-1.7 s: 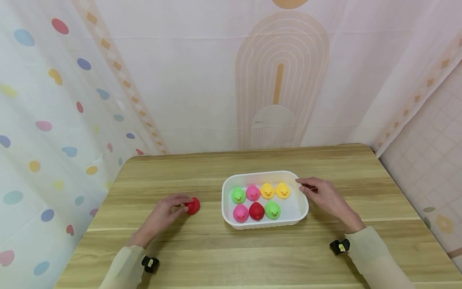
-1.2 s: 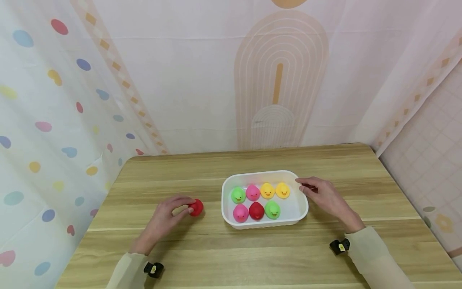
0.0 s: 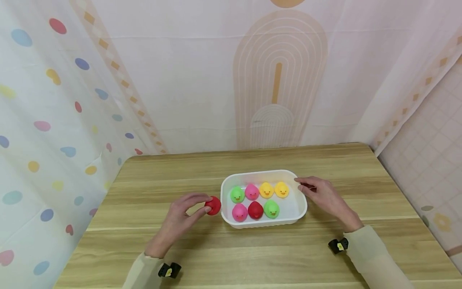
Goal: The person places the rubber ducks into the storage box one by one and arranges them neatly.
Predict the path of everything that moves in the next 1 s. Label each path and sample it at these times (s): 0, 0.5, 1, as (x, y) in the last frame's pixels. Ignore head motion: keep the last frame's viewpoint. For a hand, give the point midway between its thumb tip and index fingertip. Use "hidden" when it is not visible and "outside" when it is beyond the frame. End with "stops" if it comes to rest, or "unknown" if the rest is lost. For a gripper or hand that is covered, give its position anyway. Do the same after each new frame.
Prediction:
red rubber duck: (213, 206) (226, 202) hidden
left hand: (201, 205) (215, 203) unknown

